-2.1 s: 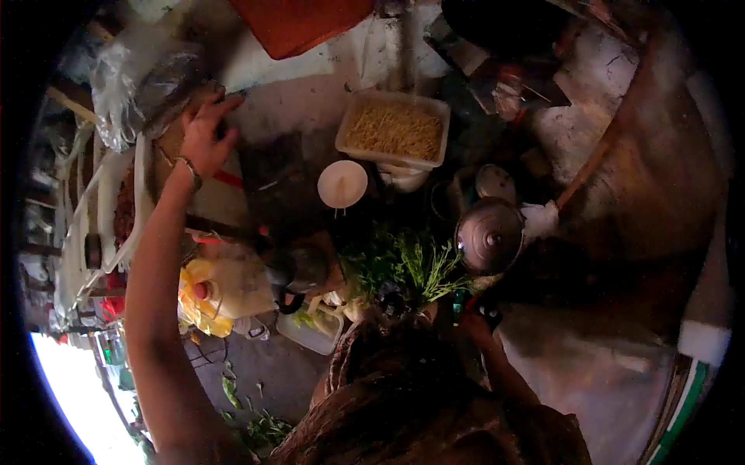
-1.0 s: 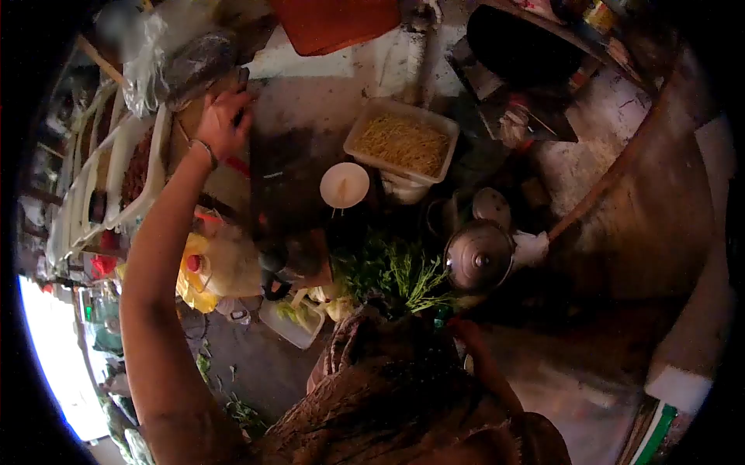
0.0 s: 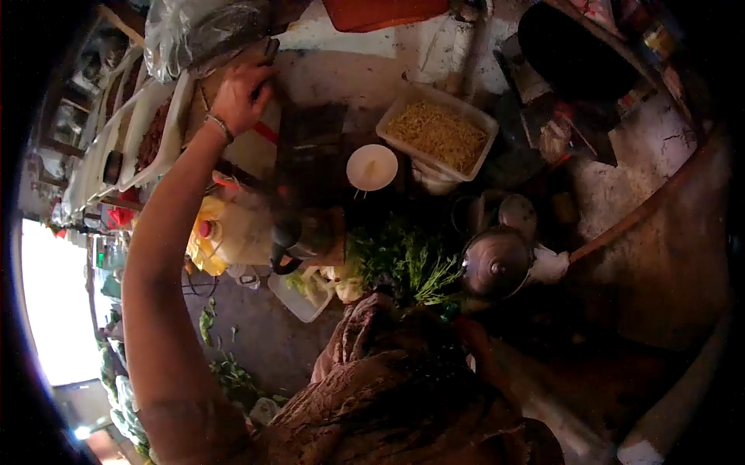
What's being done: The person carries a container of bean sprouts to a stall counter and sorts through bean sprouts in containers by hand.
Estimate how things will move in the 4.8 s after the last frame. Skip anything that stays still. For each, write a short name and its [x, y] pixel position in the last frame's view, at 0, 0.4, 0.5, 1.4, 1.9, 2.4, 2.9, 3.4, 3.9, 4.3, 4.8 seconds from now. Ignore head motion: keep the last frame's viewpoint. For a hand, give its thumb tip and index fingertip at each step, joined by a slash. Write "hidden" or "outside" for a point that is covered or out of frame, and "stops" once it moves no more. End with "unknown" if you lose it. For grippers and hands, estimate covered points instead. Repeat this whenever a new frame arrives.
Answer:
left hand: [264, 86]/[272, 69] [263, 85]/[271, 70] [263, 85]/[270, 70] [258, 87]/[274, 72] [238, 100]/[248, 87] [221, 105]/[230, 92] [205, 108]/[212, 95] [199, 106]/[203, 96] [257, 87]/[270, 72] [254, 87]/[266, 72] [266, 84]/[269, 66]
right hand: [456, 332]/[454, 330] [462, 339]/[459, 338] [460, 335]/[457, 333] [460, 162]/[462, 155] [450, 135]/[454, 123] [451, 133]/[455, 121] [449, 136]/[453, 124] [454, 153]/[457, 141] [442, 177]/[449, 162] [434, 271]/[437, 261] [451, 339]/[450, 334]

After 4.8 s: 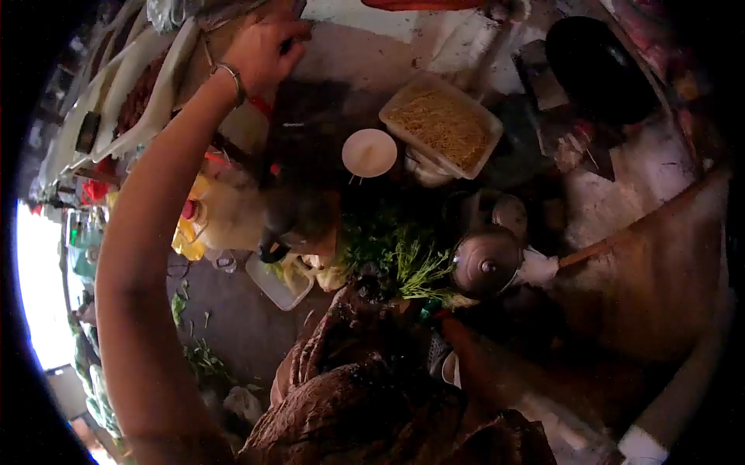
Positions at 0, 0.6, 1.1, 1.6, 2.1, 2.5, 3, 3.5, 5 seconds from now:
black wok with a handle: [600, 71] [600, 71] [600, 71] [600, 71] [600, 71] [600, 71] [600, 71] [600, 71] [605, 88]
left hand: [291, 43]/[299, 24] [300, 47]/[313, 30] [303, 45]/[309, 36] stops
right hand: [441, 334]/[440, 329] [422, 345]/[423, 339] [421, 349]/[423, 341] [416, 346]/[419, 338] [414, 346]/[418, 336] [413, 348]/[418, 337] [410, 369]/[416, 358] [405, 359]/[412, 347] [608, 130]/[599, 126]

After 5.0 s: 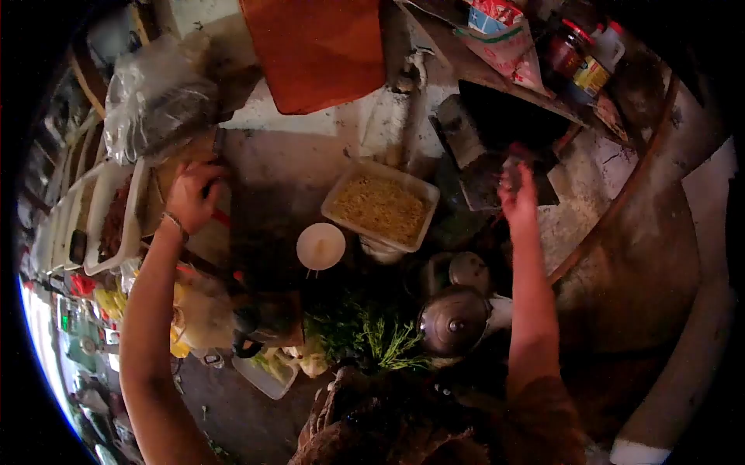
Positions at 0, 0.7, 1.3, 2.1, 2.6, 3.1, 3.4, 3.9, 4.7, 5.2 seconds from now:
right hand: [521, 165]/[512, 164] [594, 151]/[582, 150] [565, 198]/[548, 191] [422, 353]/[420, 352] [433, 359]/[431, 358] [426, 359]/[425, 358] [427, 359]/[426, 359] [424, 360]/[423, 357] stops

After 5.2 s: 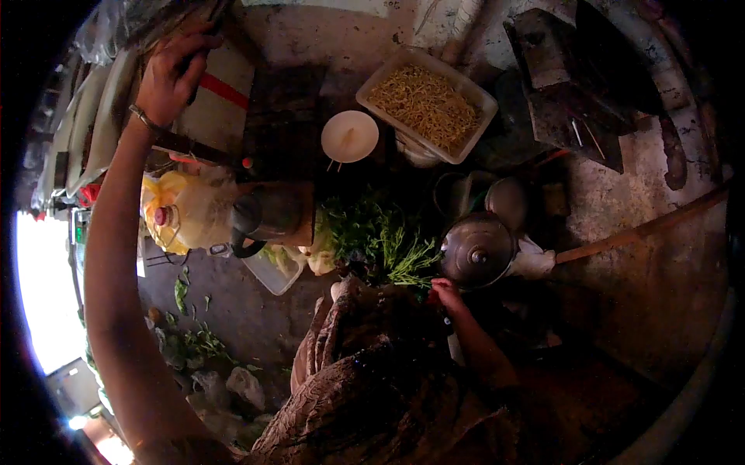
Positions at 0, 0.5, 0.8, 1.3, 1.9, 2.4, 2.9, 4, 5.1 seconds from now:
left hand: [195, 55]/[211, 39] [196, 55]/[212, 38] [197, 56]/[211, 39] [195, 55]/[210, 38] [193, 56]/[210, 39] [221, 63]/[227, 42] [233, 60]/[239, 46] [198, 60]/[211, 38] [188, 62]/[198, 43]
right hand: [432, 284]/[430, 282] [431, 285]/[429, 282] [429, 285]/[427, 282] [429, 284]/[427, 283] [427, 282]/[426, 281] [408, 270]/[407, 271] [391, 263]/[392, 267] [418, 269]/[416, 271] [417, 272]/[416, 272]

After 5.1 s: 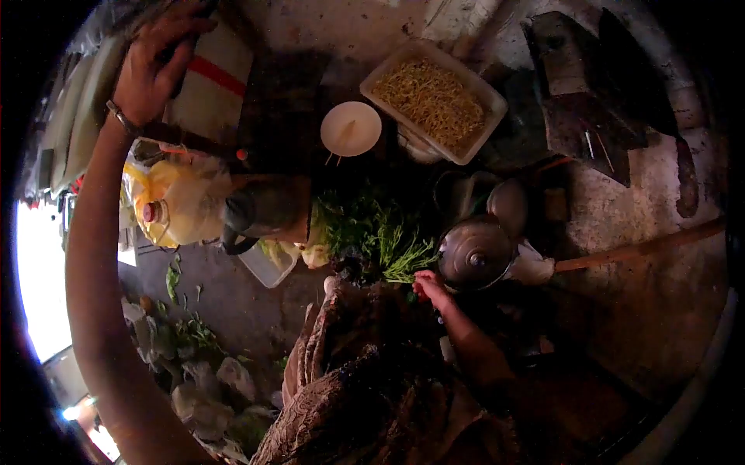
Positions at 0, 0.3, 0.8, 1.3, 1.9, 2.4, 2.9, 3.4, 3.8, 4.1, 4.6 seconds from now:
left hand: [176, 48]/[189, 27] [179, 45]/[192, 23] [179, 44]/[195, 22] [176, 46]/[189, 24] [178, 47]/[191, 24] [179, 44]/[193, 23] [177, 49]/[188, 26] [173, 52]/[183, 29] [166, 55]/[174, 33] unknown

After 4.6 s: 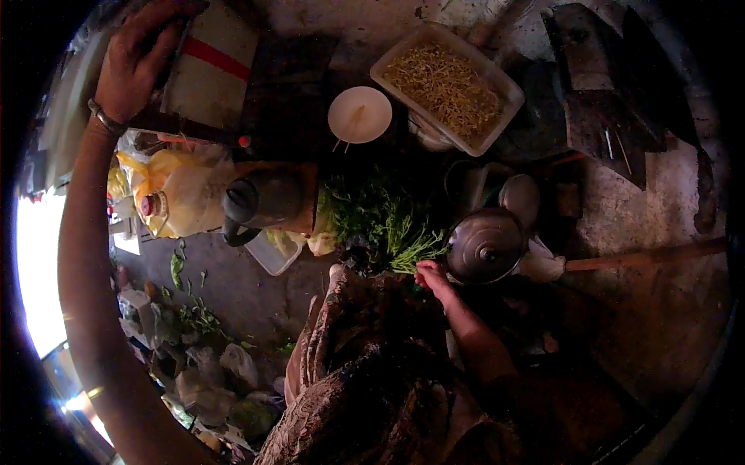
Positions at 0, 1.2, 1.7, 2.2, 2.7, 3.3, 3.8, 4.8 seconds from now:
translucent plastic tub of bean sprouts: [447, 90] [447, 90] [447, 90] [447, 90] [447, 90] [444, 93] [449, 119] [451, 142]
right hand: [418, 265]/[416, 264] [504, 112]/[504, 101] outside unknown

